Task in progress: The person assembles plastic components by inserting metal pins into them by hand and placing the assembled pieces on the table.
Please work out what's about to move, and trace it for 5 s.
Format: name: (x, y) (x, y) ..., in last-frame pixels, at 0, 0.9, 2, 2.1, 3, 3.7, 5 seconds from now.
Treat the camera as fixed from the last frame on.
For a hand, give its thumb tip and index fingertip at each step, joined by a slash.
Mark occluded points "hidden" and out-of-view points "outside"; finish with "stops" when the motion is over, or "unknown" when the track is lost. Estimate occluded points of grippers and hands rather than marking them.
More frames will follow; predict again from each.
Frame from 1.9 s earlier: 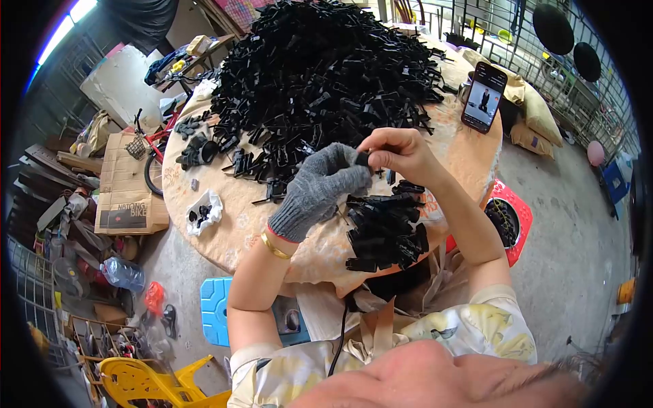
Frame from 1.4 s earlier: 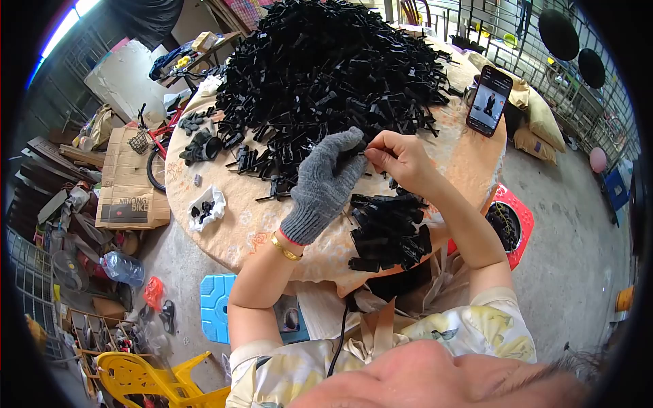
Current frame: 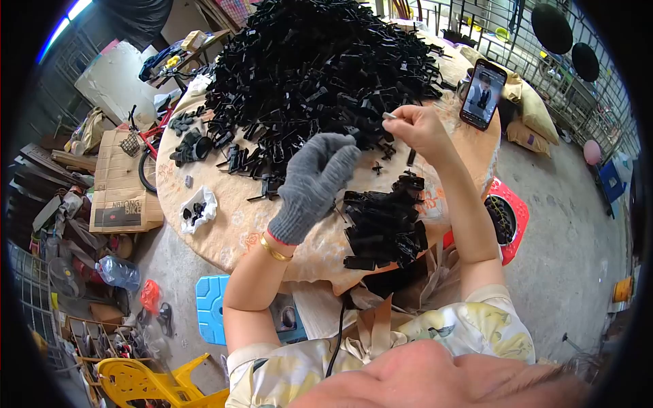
thin metal blade tool: (392, 117) (355, 145) (373, 141) (378, 138) (355, 150) hidden (340, 137)
black plastic clip: hidden (338, 141) (348, 145) (351, 145) (341, 154) hidden hidden
left hand: (357, 157)/(353, 144) (351, 155)/(341, 125) (329, 135)/(336, 116) (340, 145)/(345, 126) (354, 160)/(348, 138) (355, 176)/(349, 132) (343, 149)/(325, 117)
right hand: (383, 126)/(384, 129) (360, 145)/(358, 146) (362, 149)/(367, 139) (364, 149)/(369, 136) (356, 148)/(350, 155) (334, 181)/(331, 176) (343, 137)/(341, 139)

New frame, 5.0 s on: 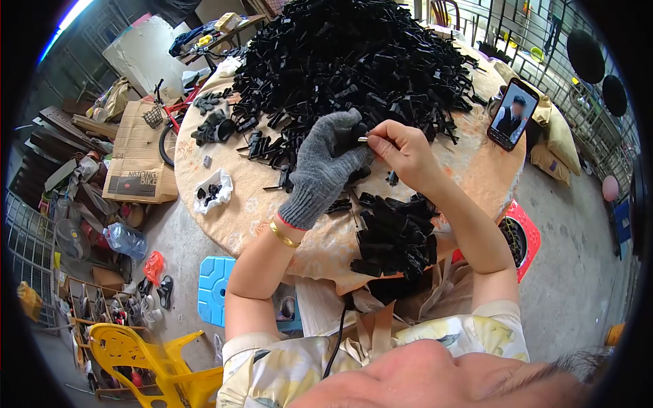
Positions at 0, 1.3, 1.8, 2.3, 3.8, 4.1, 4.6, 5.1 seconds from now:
thin metal blade tool: (365, 140) (384, 139) (370, 137) (393, 186) (380, 147) (366, 141) stops
black plastic clip: hidden hidden hidden hidden (344, 128) (351, 137) (354, 144) (349, 145)
left hand: (367, 153)/(353, 117) (343, 129)/(350, 108) (373, 154)/(366, 122) (364, 152)/(363, 131) (357, 142)/(342, 104) (365, 149)/(347, 115) (363, 153)/(360, 126) (359, 154)/(352, 124)

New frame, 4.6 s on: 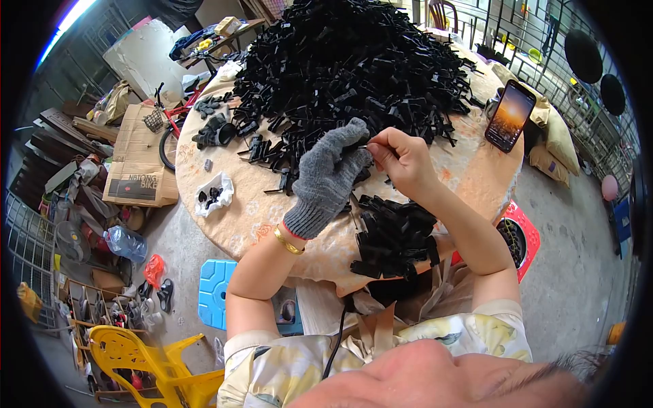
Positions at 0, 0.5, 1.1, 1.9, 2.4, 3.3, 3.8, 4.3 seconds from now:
thin metal blade tool: (367, 147) (363, 149) (392, 194) (387, 136) (399, 185) (368, 151) (368, 156) (380, 142)
black plastic clip: (353, 147) (348, 148) (357, 152) (385, 145) (354, 144) hidden hidden hidden
black plastic clip: hidden hidden hidden hidden hidden hidden (340, 130) (362, 147)
left hand: (363, 156)/(359, 129) (358, 156)/(351, 128) (359, 157)/(359, 137) (369, 151)/(376, 130) (368, 156)/(362, 131) (363, 179)/(360, 161) (347, 140)/(347, 113) (377, 169)/(375, 127)
right hand: (368, 148)/(368, 151) (367, 148)/(367, 153) (364, 151)/(365, 159) (371, 145)/(379, 139) (369, 143)/(366, 151) (372, 149)/(375, 150) (363, 174)/(362, 156) (366, 147)/(372, 136)

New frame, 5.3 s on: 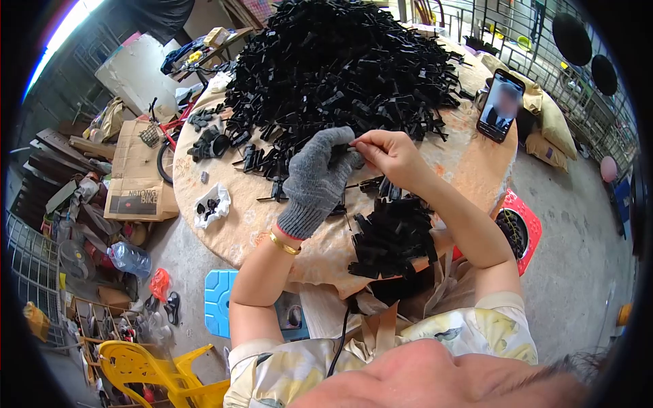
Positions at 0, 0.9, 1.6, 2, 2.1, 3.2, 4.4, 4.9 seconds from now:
thin metal blade tool: (352, 146) (376, 146) (357, 149) (362, 154) (393, 175) (370, 151) (373, 140) (367, 143)
black plastic clip: (340, 151) (364, 156) (344, 152) (350, 158) hidden hidden hidden hidden
black plastic clip: hidden hidden hidden hidden hidden (358, 154) (343, 143) (349, 152)
left hand: (355, 159)/(344, 133) (363, 168)/(363, 160) (354, 160)/(349, 137) (357, 165)/(355, 142) (365, 190)/(369, 155) (355, 164)/(351, 158) (320, 135)/(327, 110) (361, 164)/(358, 133)
right hand: (355, 146)/(350, 150) (369, 156)/(362, 145) (358, 147)/(361, 152) (364, 151)/(369, 158) (387, 142)/(391, 151) (362, 163)/(351, 147) (362, 150)/(364, 142) (357, 151)/(360, 147)

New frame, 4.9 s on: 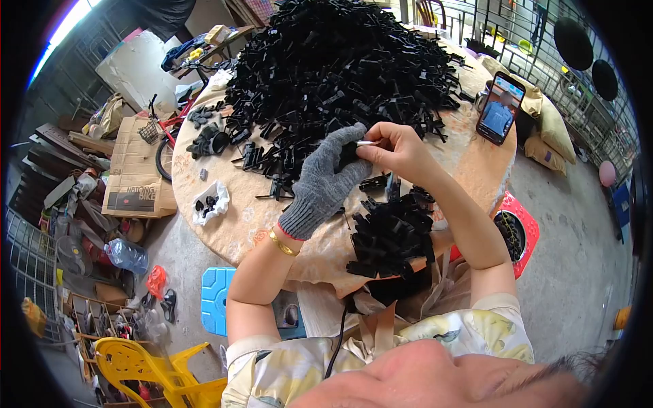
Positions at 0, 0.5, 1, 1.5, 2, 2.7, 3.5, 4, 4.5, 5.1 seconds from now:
thin metal blade tool: (367, 143) (387, 188) (378, 132) (364, 167) (369, 139) (357, 158) (350, 140) (352, 155) (362, 148) (374, 147)
black plastic clip: hidden hidden hidden hidden hidden (347, 167) (336, 148) (340, 158) (356, 154) (363, 159)
left hand: (361, 164)/(359, 132) (354, 160)/(350, 140) (376, 192)/(370, 142) (335, 200)/(336, 190) (326, 128)/(325, 116) (344, 167)/(346, 149) (353, 160)/(345, 130) (352, 164)/(347, 144) (349, 160)/(351, 118) (358, 187)/(364, 164)
right hand: (357, 151)/(360, 147) (358, 151)/(355, 161) (381, 127)/(376, 135) (362, 179)/(355, 169) (365, 146)/(363, 136) (358, 166)/(349, 156) (358, 147)/(351, 152) (353, 154)/(352, 162) (353, 160)/(356, 145) (367, 153)/(359, 147)

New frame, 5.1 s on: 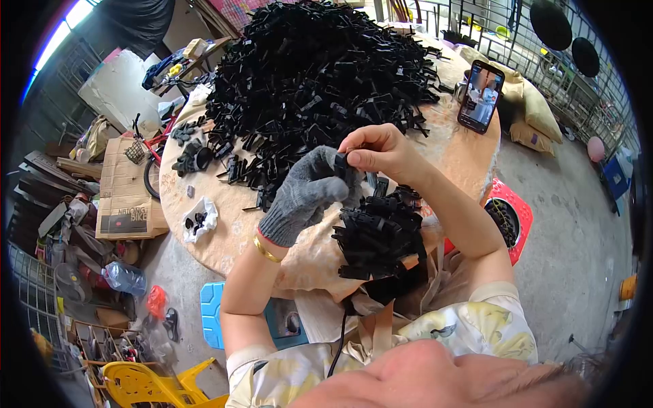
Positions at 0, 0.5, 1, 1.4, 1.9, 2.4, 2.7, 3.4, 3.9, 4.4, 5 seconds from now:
thin metal blade tool: (352, 150) (333, 157) (334, 158) (348, 177) (355, 143) (345, 146) (331, 160) (340, 156) (369, 178) (344, 147) (367, 189)
black plastic clip: (342, 163) (320, 154) (324, 160) hidden hidden hidden hidden hidden hidden hidden hidden
black plastic clip: hidden hidden hidden hidden hidden (294, 148) (318, 160) (339, 161) (343, 161) (333, 155) (331, 160)
left hand: (339, 192)/(344, 168) (333, 164)/(322, 137) (332, 167)/(326, 149) (325, 167)/(319, 144) (316, 160)/(288, 121) (309, 163)/(300, 127) (334, 171)/(325, 145) (341, 174)/(321, 127) (333, 182)/(341, 160) (331, 167)/(328, 157) (334, 167)/(329, 155)
right hand: (346, 156)/(338, 151) (336, 156)/(336, 157) (333, 158)/(335, 163) (351, 191)/(351, 176) (346, 153)/(347, 154) (344, 153)/(338, 147) (335, 159)/(330, 160) (329, 173)/(333, 157) (351, 151)/(343, 145) (347, 147)/(345, 148) (338, 157)/(341, 164)

